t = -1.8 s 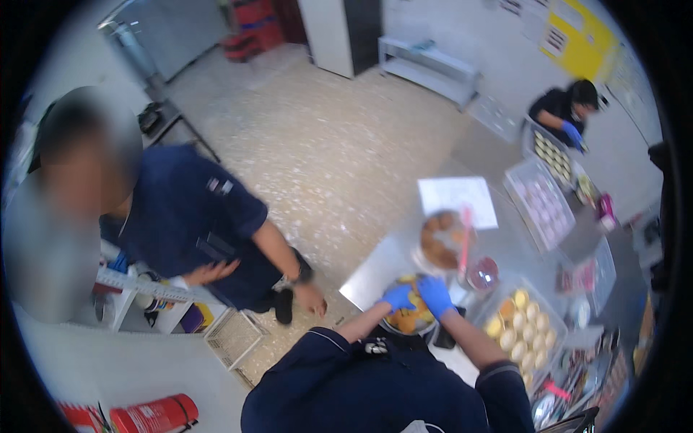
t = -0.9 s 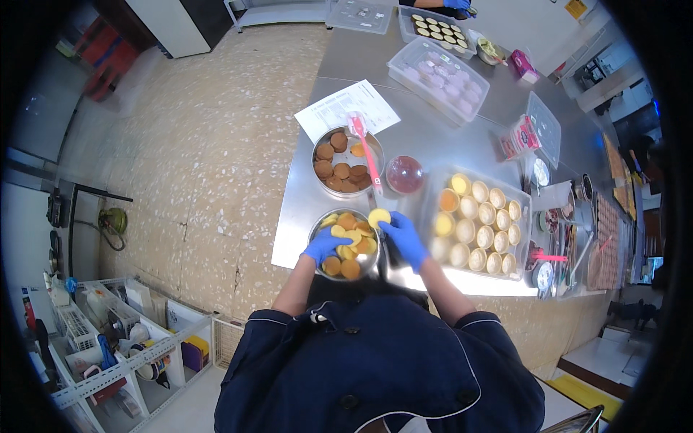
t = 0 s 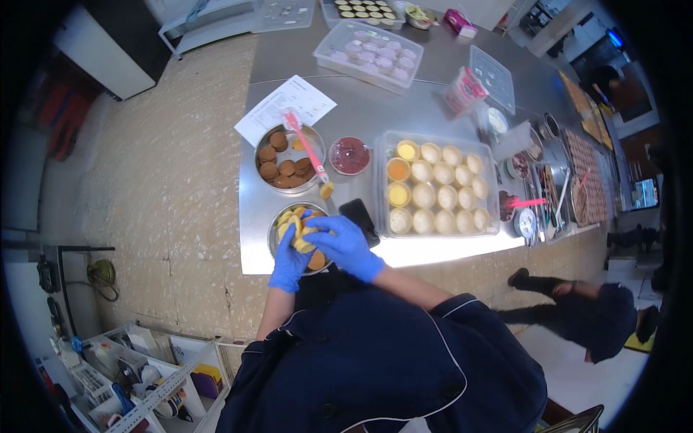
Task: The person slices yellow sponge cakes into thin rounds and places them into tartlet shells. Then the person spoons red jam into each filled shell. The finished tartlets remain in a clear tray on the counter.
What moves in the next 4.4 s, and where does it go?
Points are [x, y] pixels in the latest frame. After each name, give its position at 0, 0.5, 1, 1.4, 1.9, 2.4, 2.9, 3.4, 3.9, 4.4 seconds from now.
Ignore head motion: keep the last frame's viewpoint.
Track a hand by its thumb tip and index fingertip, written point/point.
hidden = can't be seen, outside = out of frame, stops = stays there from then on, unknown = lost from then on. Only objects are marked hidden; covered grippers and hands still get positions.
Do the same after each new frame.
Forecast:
handful of yellow sponge rounds: [297, 229] [302, 246] [319, 248] [367, 223] [371, 219] [397, 218] [406, 211] [405, 211] [418, 227] [407, 202]
yellow sponge round: hidden [316, 254] [393, 223] [396, 222] stops
yellow sponge round: hidden hidden hidden [406, 220] [420, 195] stops
yellow sponge round: hidden hidden hidden hidden hidden [408, 211] [415, 172] [423, 170] stops
partly browned sponge round: hidden hidden hidden [382, 216] [382, 212] [401, 211] [418, 211] [431, 175] [426, 155] [430, 153]
left hand: [289, 225]/[304, 214] [295, 247]/[305, 235] [306, 245]/[311, 234] [360, 221]/[367, 212] [366, 218]/[368, 210] [400, 222]/[399, 208] [409, 210]/[406, 198] [413, 215]/[409, 201] [416, 232]/[425, 218] [414, 211]/[413, 195]
right hand: [317, 244]/[307, 237] [329, 252]/[327, 239] [399, 221]/[400, 217] [394, 225]/[394, 207] [421, 196]/[429, 190] [406, 209]/[406, 200] [411, 174]/[417, 166] [436, 175]/[437, 169] [431, 155]/[432, 150] [432, 219]/[429, 211]

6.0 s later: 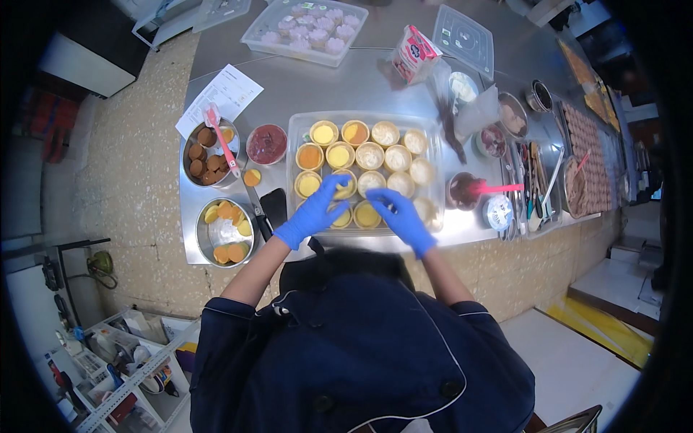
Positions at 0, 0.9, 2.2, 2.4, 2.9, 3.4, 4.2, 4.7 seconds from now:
partly browned sponge round: [251, 178] hidden [368, 155] stops
left hand: [345, 200]/[349, 179] [263, 186]/[255, 166] [365, 164]/[364, 156] [361, 168]/[364, 159] [366, 167]/[374, 162] [286, 193]/[294, 182] [235, 219]/[232, 215] [231, 231]/[226, 218]
right hand: [374, 208]/[371, 198] [374, 194]/[381, 182] [411, 203]/[404, 194] [380, 201]/[375, 190] [373, 196]/[372, 187] [378, 208]/[372, 198] [362, 195]/[348, 187] [252, 225]/[250, 223]

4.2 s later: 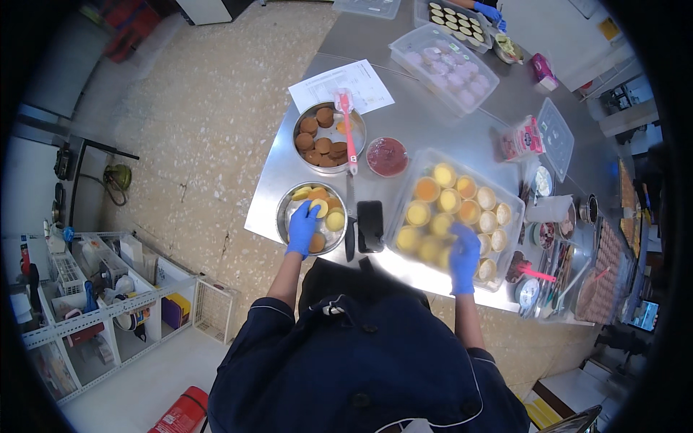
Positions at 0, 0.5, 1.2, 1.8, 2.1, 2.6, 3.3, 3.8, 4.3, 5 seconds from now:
stack of yellow sponge rounds: [317, 208] [306, 212] [320, 217] [397, 234] [415, 236] [435, 247] [442, 247] [458, 239] [463, 234] [480, 220]
browned sponge round: hidden hidden hidden hidden hidden hidden [446, 246] [492, 246] [479, 268] [486, 269]
left hand: [319, 207]/[314, 202] [304, 216]/[304, 201] [308, 204]/[327, 204] [391, 213]/[404, 220] [415, 221]/[423, 230] [432, 235]/[441, 239] [442, 239]/[444, 237] [461, 232]/[463, 233] [464, 232]/[463, 228] [482, 220]/[482, 213]
right hand: [456, 241]/[450, 230] [329, 220]/[327, 217] [316, 222]/[320, 206] [399, 243]/[409, 228] [467, 258]/[474, 254] [465, 262]/[473, 254] [472, 246]/[480, 242] [485, 249]/[492, 243] [483, 265]/[487, 260] [499, 244]/[505, 238]

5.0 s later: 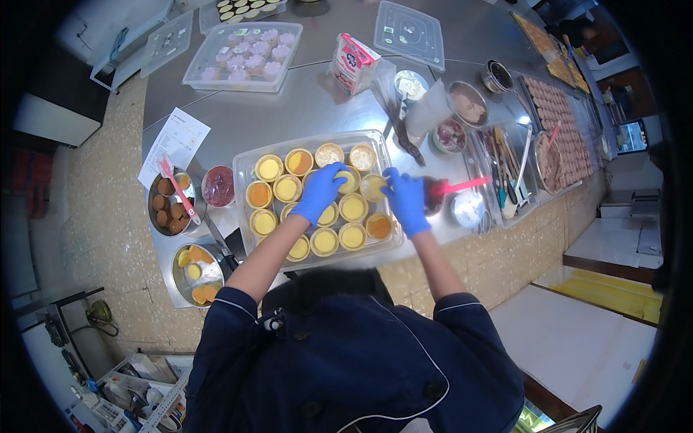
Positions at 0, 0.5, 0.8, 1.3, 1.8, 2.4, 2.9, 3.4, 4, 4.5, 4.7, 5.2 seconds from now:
yellow sponge round: hidden hidden hidden hidden [188, 282] [203, 285] [203, 285] [182, 266] [179, 270] [224, 245] [246, 233] [313, 198]
yellow sponge round: hidden hidden hidden hidden [213, 240] [213, 240] [202, 246] [188, 264] [179, 265] [203, 251] [226, 243] [331, 186]
left hand: [345, 178]/[343, 170] [347, 178]/[356, 167] [229, 223]/[226, 214] [222, 252]/[216, 257] [190, 285]/[189, 282] [204, 286]/[202, 284] [207, 288]/[203, 282] [179, 268]/[184, 255] [174, 271]/[182, 258] [184, 266]/[175, 255] [221, 248]/[223, 239] [301, 193]/[305, 187]
right hand: [383, 188]/[386, 178] [378, 193]/[374, 190] [385, 190]/[380, 183] [370, 195]/[362, 193] [220, 268]/[214, 258] [206, 250]/[214, 240] [199, 257]/[200, 244] [187, 276]/[174, 261] [180, 272]/[177, 260] [205, 253]/[202, 241] [227, 248]/[220, 232] [337, 189]/[340, 179]

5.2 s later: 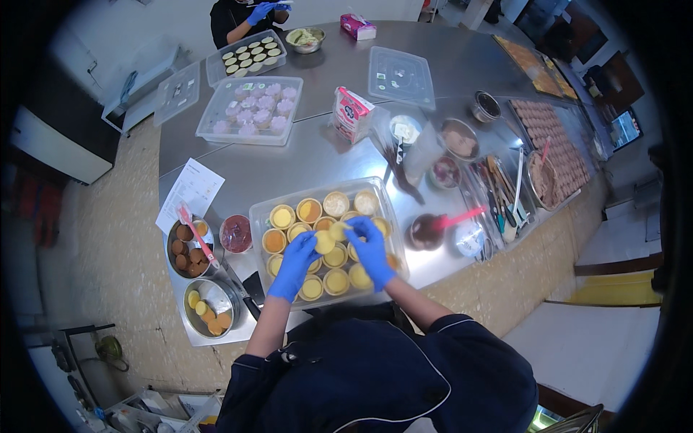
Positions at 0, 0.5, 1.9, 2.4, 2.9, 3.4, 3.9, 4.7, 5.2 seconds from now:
clear cup of red jam: [236, 234] [236, 234] [236, 234] [236, 234] [236, 234] [237, 230] [222, 208] [359, 322] [380, 336]
clear plastic wrap: [236, 233] [236, 233] [236, 233] [236, 233] [236, 233] [237, 229] [221, 206] [361, 322] [382, 336]
yellow sponge round: [324, 242] [337, 206] stops
yellow sponge round: [339, 231] [363, 205] stops
left hand: [313, 239]/[316, 233] [334, 206]/[337, 200] [271, 297]/[266, 290] [267, 288]/[263, 283] [243, 242]/[244, 245] [263, 232]/[224, 226] [246, 209]/[212, 201] [347, 336]/[344, 284] [368, 342]/[364, 301]
right hand: [345, 233]/[347, 224] [370, 204]/[368, 200] [404, 219]/[397, 210] [436, 239]/[433, 230] [422, 247]/[414, 251] [417, 253]/[410, 254] [413, 255]/[410, 253] [349, 279]/[331, 279] [357, 306]/[339, 303]

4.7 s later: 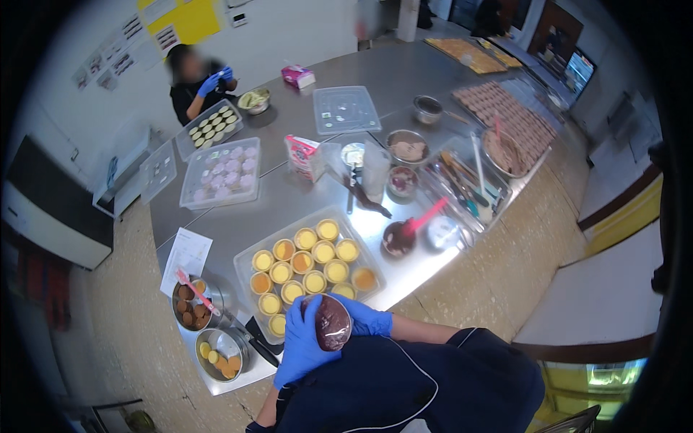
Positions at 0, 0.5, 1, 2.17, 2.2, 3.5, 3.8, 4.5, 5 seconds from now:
clear cup of red jam: [329, 322] [356, 333] [365, 395] [365, 404] [367, 403] [356, 426] [354, 431] outside outside
clear plastic wrap: [331, 322] [357, 332] [366, 395] [365, 401] [367, 400] [351, 416] [346, 415] outside outside
left hand: [336, 345]/[316, 296] [359, 348]/[339, 307] [362, 392]/[351, 361] [364, 408]/[366, 383] [367, 407]/[368, 382] [333, 400]/[326, 387] [323, 401]/[325, 385] [335, 422]/[343, 412] [299, 424]/[306, 411]
right hand: [328, 296]/[313, 300] [346, 321]/[330, 323] [343, 359]/[329, 354] [353, 350]/[343, 356] [354, 352]/[343, 357] [365, 403]/[368, 395] [363, 407]/[356, 396] outside outside

